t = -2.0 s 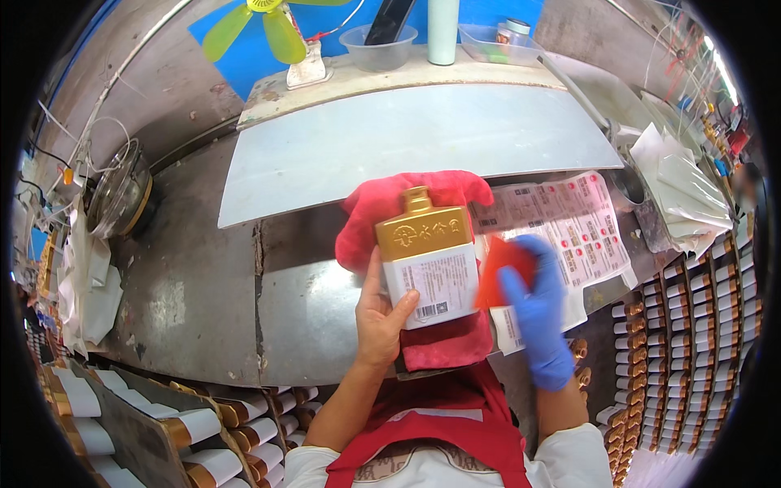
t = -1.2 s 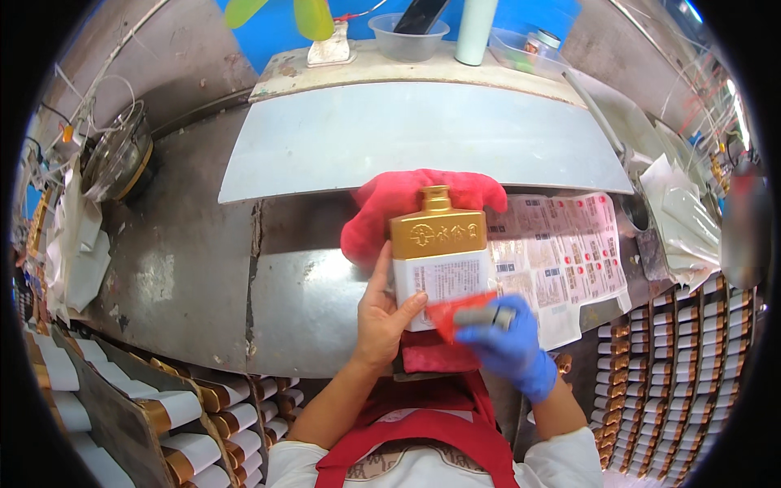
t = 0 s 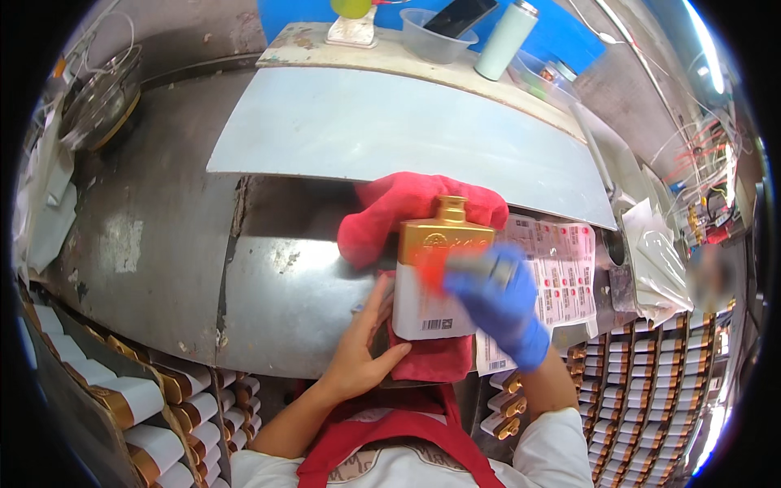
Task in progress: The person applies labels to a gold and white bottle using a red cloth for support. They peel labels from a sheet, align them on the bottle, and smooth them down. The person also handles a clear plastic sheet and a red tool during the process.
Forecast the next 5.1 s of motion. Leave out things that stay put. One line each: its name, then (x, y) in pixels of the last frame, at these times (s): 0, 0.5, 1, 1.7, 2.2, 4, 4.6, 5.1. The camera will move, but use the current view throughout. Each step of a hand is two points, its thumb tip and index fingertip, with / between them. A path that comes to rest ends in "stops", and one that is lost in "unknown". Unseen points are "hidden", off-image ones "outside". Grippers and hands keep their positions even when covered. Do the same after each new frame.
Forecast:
gold and white bottle: (443, 271) (426, 272) (418, 273) (400, 278) (392, 281) (441, 273) stops
red plastic scraper: (437, 270) (467, 325) (460, 363) (558, 358) (589, 338) (508, 285) stops
left hand: (409, 349)/(385, 278) (416, 334)/(380, 268) (403, 330)/(357, 273) (398, 328)/(419, 292) (387, 328)/(406, 291) (433, 224)/(428, 219) (428, 221)/(421, 217) (421, 217)/(421, 210)
right hand: (453, 293)/(451, 281) (478, 341)/(480, 342) (473, 373)/(477, 361) (569, 322)/(568, 313) (584, 313)/(583, 315) (473, 231)/(469, 234) (468, 230)/(464, 233) (466, 228)/(463, 230)

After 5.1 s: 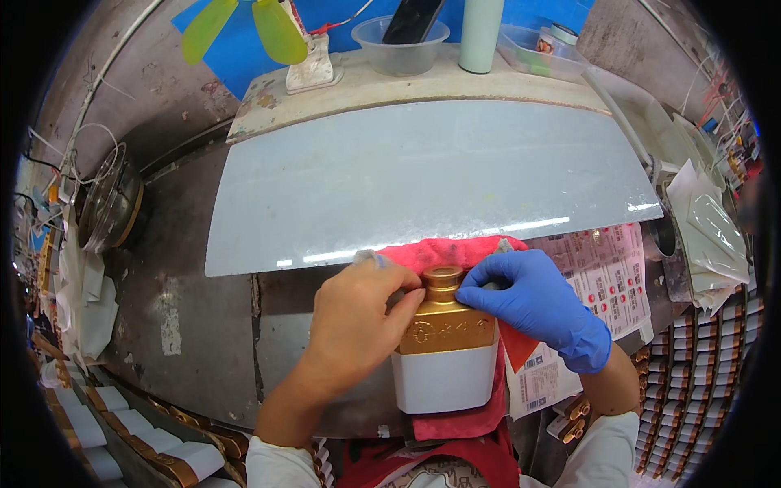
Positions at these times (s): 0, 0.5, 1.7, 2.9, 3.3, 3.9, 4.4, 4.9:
gold and white bottle: (445, 345) (445, 345) (439, 347) (462, 344) (454, 343) (449, 343) (434, 338) (440, 338)
red plastic scraper: (519, 346) (518, 346) hidden hidden hidden hidden (632, 383) (620, 375)
left hand: (412, 292)/(409, 285) (429, 298)/(436, 269) (436, 300)/(439, 270) (457, 415)/(480, 398) (453, 409)/(476, 388) (450, 406)/(468, 392) (442, 402)/(459, 389) (440, 393)/(459, 379)
right hand: (466, 293)/(468, 289) (465, 296)/(468, 291) (475, 354)/(473, 282) (466, 325)/(407, 293) (470, 339)/(415, 292) (492, 337)/(469, 271) (615, 333)/(604, 318) (629, 337)/(631, 330)

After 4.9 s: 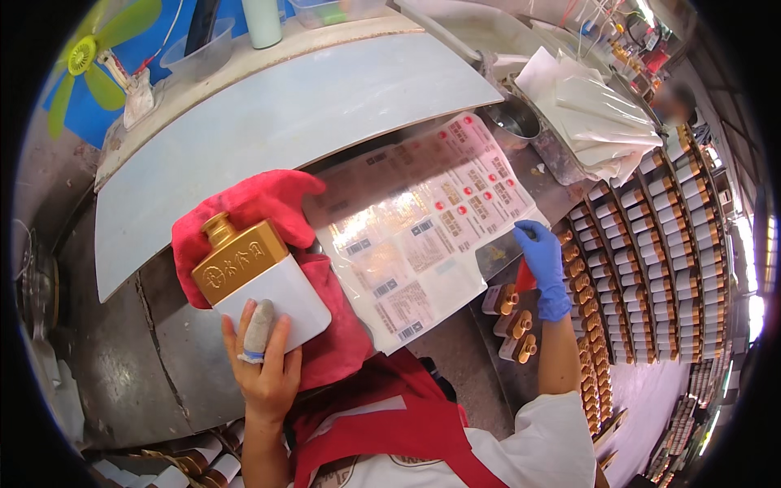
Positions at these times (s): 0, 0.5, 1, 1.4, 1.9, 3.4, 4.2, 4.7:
red plastic scraper: (525, 277) (537, 232) (532, 226) (514, 278) (359, 341) (365, 324) (363, 331) (357, 335)
clear label with red logo: (512, 212) (509, 200) (515, 199) (469, 227) (285, 316) (291, 307) stops
left hand: (286, 343)/(283, 321) (287, 343)/(284, 319) (293, 344)/(290, 317) (295, 360)/(262, 332) (242, 345)/(218, 297) (227, 323)/(205, 283) (239, 325)/(209, 273) (268, 324)/(207, 274)
right hand: (515, 234)/(519, 227) (520, 202)/(530, 200) (529, 191)/(535, 193) (487, 219)/(492, 218) (303, 297)/(309, 287) (311, 286)/(314, 250) (301, 301)/(308, 244) (298, 303)/(307, 246)

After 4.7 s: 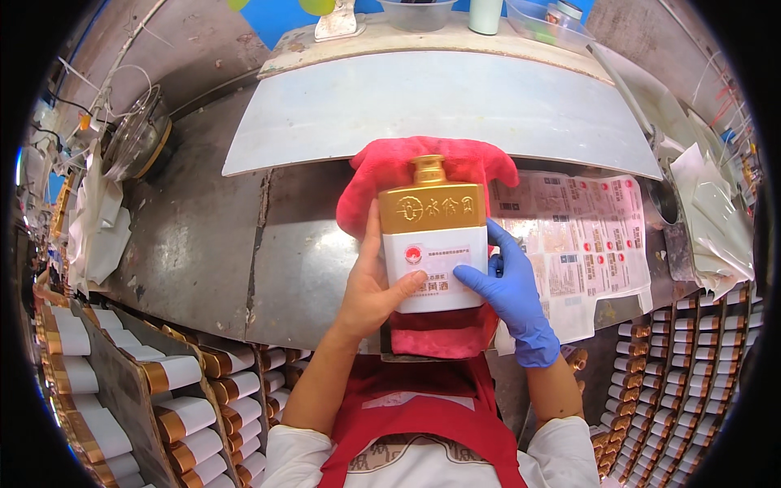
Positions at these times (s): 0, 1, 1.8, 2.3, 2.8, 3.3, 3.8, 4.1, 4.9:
red plastic scraper: (491, 323) (496, 326) (536, 286) (464, 278) (461, 275) (460, 272) (500, 279) (508, 274) (462, 295)
left hand: (426, 276)/(379, 201) (425, 283)/(382, 203) (426, 322)/(378, 225) (427, 314)/(381, 232) (429, 315)/(380, 230) (431, 315)/(380, 232) (415, 296)/(375, 227) (415, 294)/(381, 229) (381, 319)/(361, 244)
right hand: (458, 270)/(480, 225) (463, 275)/(486, 224) (538, 295)/(552, 256) (467, 294)/(481, 254) (464, 287)/(475, 249) (461, 283)/(472, 246) (500, 279)/(520, 247) (515, 269)/(535, 249) (481, 331)/(468, 327)

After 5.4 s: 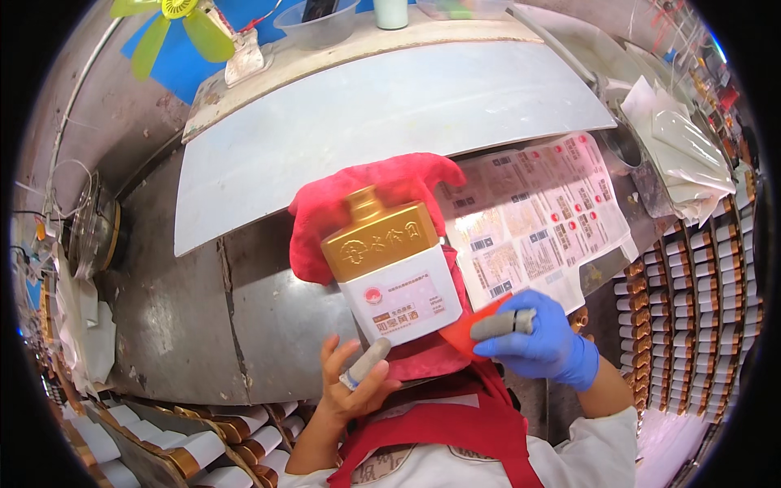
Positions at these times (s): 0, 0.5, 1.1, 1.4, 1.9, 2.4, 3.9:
gold and white bottle: (390, 268) (394, 265) (397, 273) (411, 296) (602, 372) (565, 411) hidden
red plastic scraper: (473, 327) (388, 298) (427, 203) (442, 246) (623, 425) (561, 421) hidden
clear label with red logo: (403, 304) (404, 300) (406, 304) (424, 333) hidden hidden hidden
left hand: (398, 381)/(387, 367) (390, 385)/(374, 370) (370, 372)/(352, 355) (356, 370)/(344, 354) (366, 367)/(362, 351) (455, 367)/(473, 354) unknown
right hand: (490, 348)/(483, 350) (415, 331)/(387, 325) (365, 186)/(369, 179) (388, 259)/(390, 234) (611, 413)/(621, 403) (573, 409)/(573, 413) (560, 320)/(548, 312)

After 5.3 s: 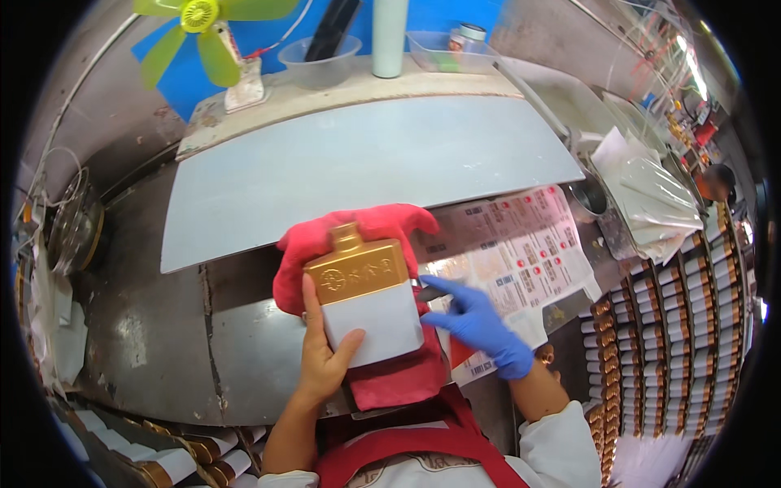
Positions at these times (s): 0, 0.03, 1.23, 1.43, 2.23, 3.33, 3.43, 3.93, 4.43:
red plastic scraper: (460, 349) (481, 344) (513, 397) (506, 403) (516, 398) (506, 431) (501, 437) (444, 360) (437, 354)
clear label with barcode: (478, 361) (478, 361) (478, 361) (478, 361) (491, 365) (464, 416) (441, 432) (380, 339) (376, 330)
left hand: (363, 331)/(310, 272) (363, 331)/(310, 272) (361, 323)/(307, 269) (364, 322)/(310, 268) (365, 324)/(311, 267) (380, 355)/(341, 309) (381, 405)/(385, 344) (364, 336)/(354, 332) (356, 331)/(346, 329)
right hand: (429, 313)/(428, 279) (451, 305)/(448, 275) (526, 367)/(513, 339) (519, 372)/(507, 345) (513, 361)/(511, 362) (491, 400)/(500, 398) (477, 405)/(489, 401) (411, 319)/(417, 313) (410, 316)/(418, 311)

